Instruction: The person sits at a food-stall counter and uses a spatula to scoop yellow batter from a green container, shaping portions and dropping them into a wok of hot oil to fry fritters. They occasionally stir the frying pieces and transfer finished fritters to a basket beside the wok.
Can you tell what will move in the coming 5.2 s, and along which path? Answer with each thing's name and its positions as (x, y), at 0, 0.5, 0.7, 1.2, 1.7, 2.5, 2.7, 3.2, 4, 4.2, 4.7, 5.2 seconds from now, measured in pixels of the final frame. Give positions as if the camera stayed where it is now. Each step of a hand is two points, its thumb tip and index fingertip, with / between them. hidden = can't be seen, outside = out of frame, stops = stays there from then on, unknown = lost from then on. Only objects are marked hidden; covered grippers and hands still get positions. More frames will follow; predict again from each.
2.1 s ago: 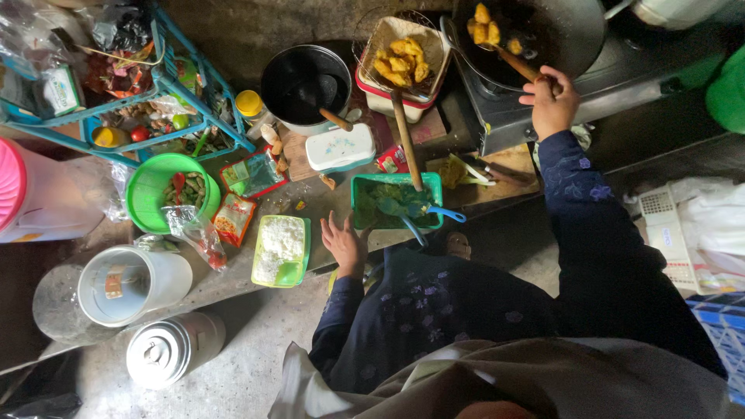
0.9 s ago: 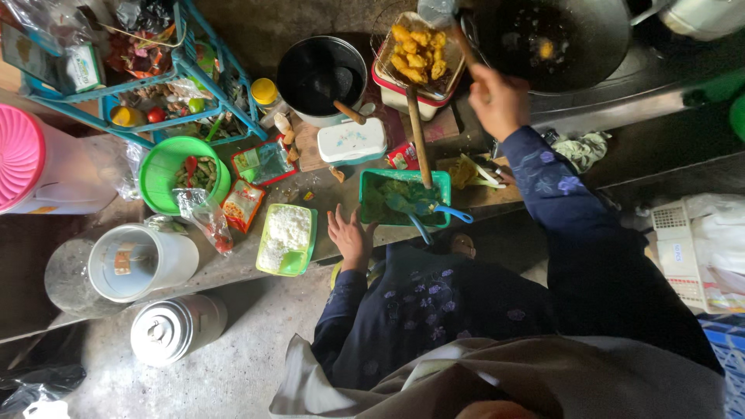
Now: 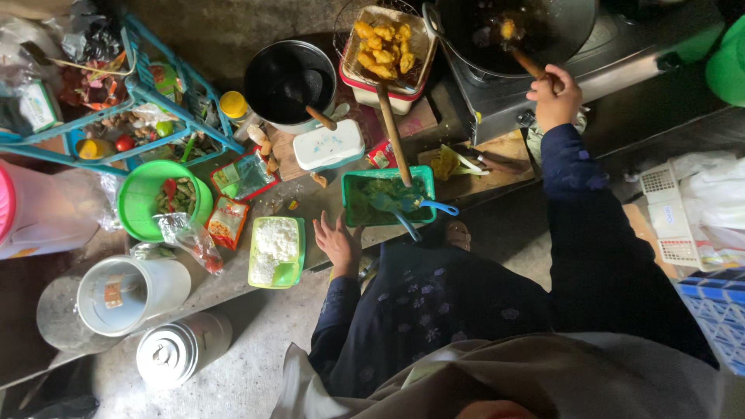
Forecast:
metal spatula with wooden handle: (521, 57) (500, 58) (491, 63) (484, 64) (492, 67) (412, 46) (402, 46) (548, 46) (518, 90) stops
blue plastic paddle: (426, 204) (426, 204) (426, 204) (426, 204) (426, 204) (426, 204) (426, 204) (426, 204) (426, 204) (426, 203) (412, 192) (388, 181)
metal spoon with light blue handle: (400, 216) (400, 216) (400, 216) (400, 216) (400, 216) (400, 216) (400, 216) (400, 216) (400, 216) (400, 216) (388, 209) (371, 212)
small golden fritter: (508, 28) (476, 38) (467, 38) (463, 41) (461, 37) (374, 26) (378, 36) hidden hidden hidden hidden hidden
left hand: (364, 227)/(342, 208) (363, 226)/(342, 208) (363, 226)/(342, 208) (364, 226)/(343, 208) (364, 225)/(343, 208) (365, 224)/(342, 206) (365, 223)/(342, 206) (365, 224)/(342, 206) (365, 224)/(340, 206) (364, 221)/(335, 215) (413, 211)/(422, 226) (381, 219)/(377, 222)
right hand: (541, 63)/(544, 52) (511, 95)/(519, 76) (491, 119)/(497, 97) (485, 131)/(488, 112) (515, 94)/(518, 79) (441, 66)/(439, 47) (430, 87)/(427, 68) (549, 67)/(545, 47) (477, 125)/(473, 120) (430, 191)/(441, 184) (418, 192)/(418, 187) (388, 179)/(382, 175)

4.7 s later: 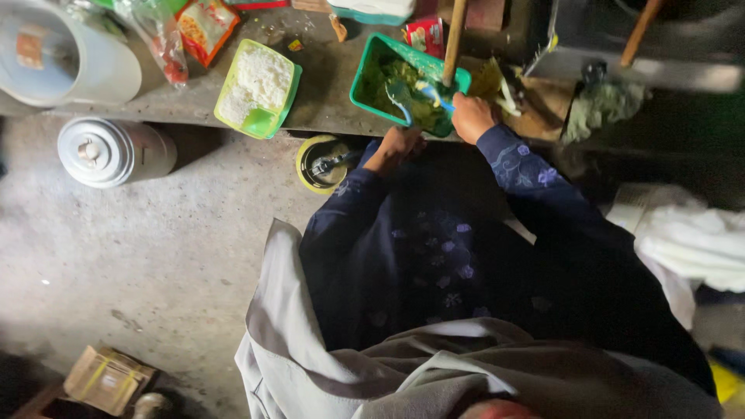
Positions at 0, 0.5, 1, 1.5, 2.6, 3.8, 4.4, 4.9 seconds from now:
blue plastic paddle: (435, 97) (418, 70) (422, 74) (413, 87) (392, 116) (393, 94) (377, 80) (379, 79)
metal spoon with light blue handle: (400, 104) (382, 98) (376, 95) (367, 80) (339, 80) (358, 103) (354, 99) (360, 96)
green rectangular batter container: (410, 85) (410, 85) (410, 85) (396, 94) (366, 95) stops
left hand: (427, 118)/(427, 139) (391, 111)/(384, 113) (390, 101)/(376, 107) (377, 95)/(361, 95) (351, 102)/(334, 99) (366, 124)/(360, 125) (362, 120)/(363, 120) (359, 114)/(374, 113)
right hand: (445, 100)/(448, 94) (423, 67)/(417, 58) (428, 70)/(433, 68) (425, 93)/(424, 90) (390, 128)/(390, 127) (395, 91)/(393, 84) (391, 98)/(382, 79) (398, 106)/(384, 83)

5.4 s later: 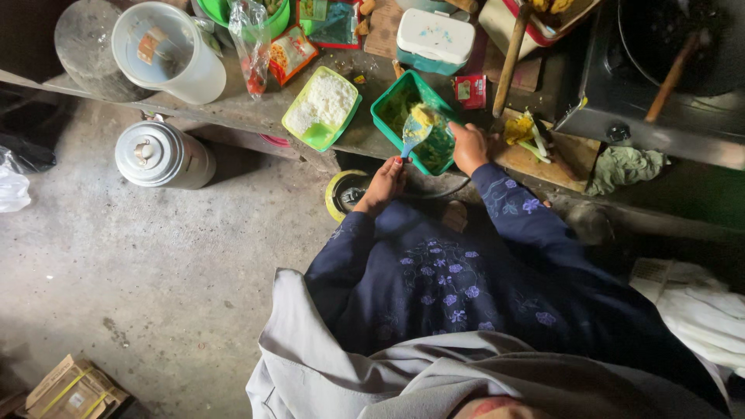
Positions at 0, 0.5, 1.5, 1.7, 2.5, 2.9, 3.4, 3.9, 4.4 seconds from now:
blue plastic paddle: (435, 118) (439, 118) (451, 96) (448, 106) (437, 105) (445, 106) (436, 111) (442, 125) (447, 129)
right hand: (454, 129)/(442, 114) (464, 123)/(453, 115) (470, 116)/(469, 100) (466, 119)/(466, 103) (459, 116)/(457, 103) (463, 125)/(462, 109) (448, 132)/(447, 116) (451, 136)/(449, 121) (460, 135)/(458, 121)

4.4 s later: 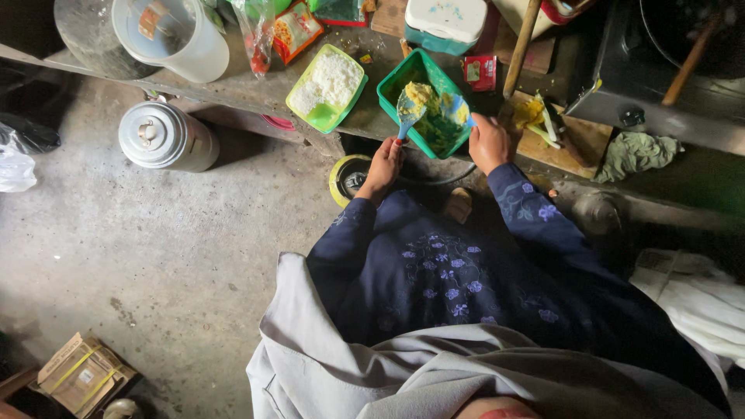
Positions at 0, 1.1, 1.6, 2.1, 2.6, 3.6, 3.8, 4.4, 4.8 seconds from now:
blue plastic paddle: (455, 111) (444, 94) (598, 41) (723, 7) outside (523, 61) (461, 114) (444, 105) (436, 108)
metal spoon with light blue handle: (407, 115) (416, 103) (414, 107) (414, 104) (410, 103) (405, 97) (405, 90) (412, 87) (417, 83)
left hand: (402, 133)/(413, 136) (411, 137)/(407, 131) (414, 130)/(411, 129) (419, 126)/(416, 125) (415, 126)/(411, 128) (416, 117)/(412, 115) (413, 111)/(408, 109) (416, 108)/(413, 108) (420, 105)/(416, 104)
right hand: (468, 117)/(466, 103) (455, 102)/(452, 91) (606, 65)/(612, 47) (744, 4)/outside (727, 6)/outside (551, 93)/(552, 83) (480, 124)/(476, 115) (449, 105)/(446, 111) (442, 107)/(441, 116)

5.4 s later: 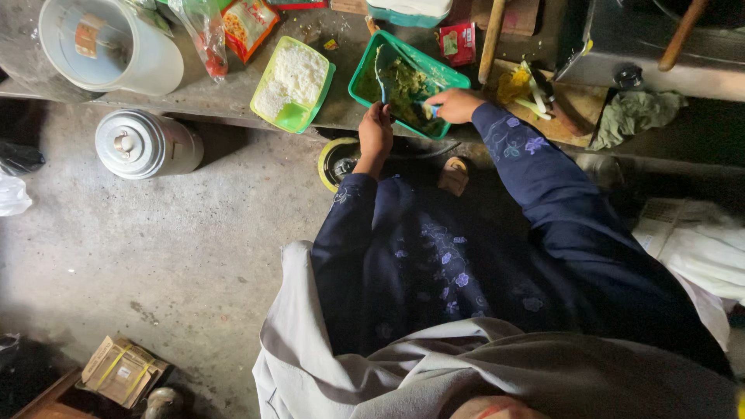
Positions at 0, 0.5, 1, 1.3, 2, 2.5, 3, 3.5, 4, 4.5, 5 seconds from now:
blue plastic paddle: (426, 109) (436, 78) (423, 88) (417, 82) (426, 72) (416, 60) (427, 62) (464, 48) (467, 54) (447, 58) (482, 34)
metal spoon with light blue handle: (383, 72) (388, 92) (400, 93) (402, 92) (397, 88) (387, 81) (401, 86) (412, 85) (411, 79) (407, 81) (437, 53)
left hand: (390, 96)/(385, 94) (391, 116)/(398, 115) (399, 114)/(409, 115) (401, 113)/(414, 112) (390, 114)/(407, 112) (385, 106)/(394, 105) (397, 109)/(407, 109) (404, 119)/(417, 116) (405, 116)/(409, 112) (406, 120)/(405, 113) (432, 100)/(430, 92)
right hand: (426, 112)/(413, 99) (441, 89)/(438, 61) (444, 103)/(430, 73) (436, 96)/(426, 67) (445, 91)/(435, 59) (434, 69)/(432, 39) (451, 71)/(447, 46) (485, 87)/(486, 58) (486, 95)/(488, 65) (469, 88)/(468, 56) (501, 73)/(503, 41)

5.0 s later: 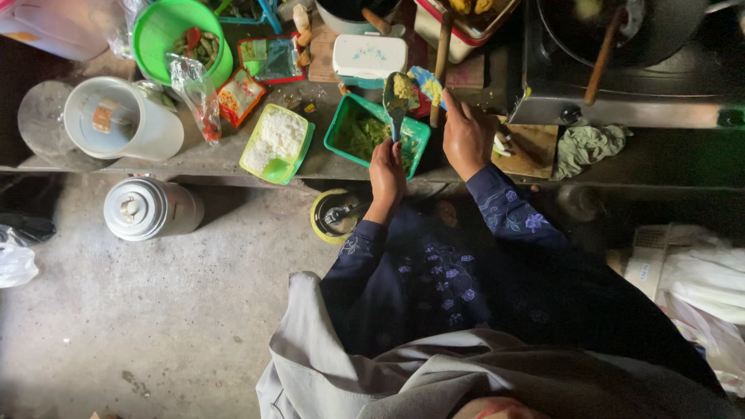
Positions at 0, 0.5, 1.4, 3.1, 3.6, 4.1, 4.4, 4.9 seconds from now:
blue plastic paddle: (427, 87) (441, 91) (416, 83) (604, 9) (458, 74) (390, 141) (392, 150) (391, 150)
metal spoon with light blue handle: (396, 106) (422, 82) (393, 96) (364, 139) (350, 138) (358, 131) stops
left hand: (396, 144)/(394, 138) (419, 124)/(417, 117) (397, 135)/(396, 129) (374, 163)/(374, 163) (360, 160)/(358, 159) (366, 155)/(361, 151) stops
right hand: (449, 117)/(445, 92) (457, 109)/(455, 88) (440, 103)/(431, 82) (619, 11)/outside (490, 89)/(490, 78) (393, 142)/(394, 144) (398, 151)/(404, 154) (393, 153)/(394, 155)

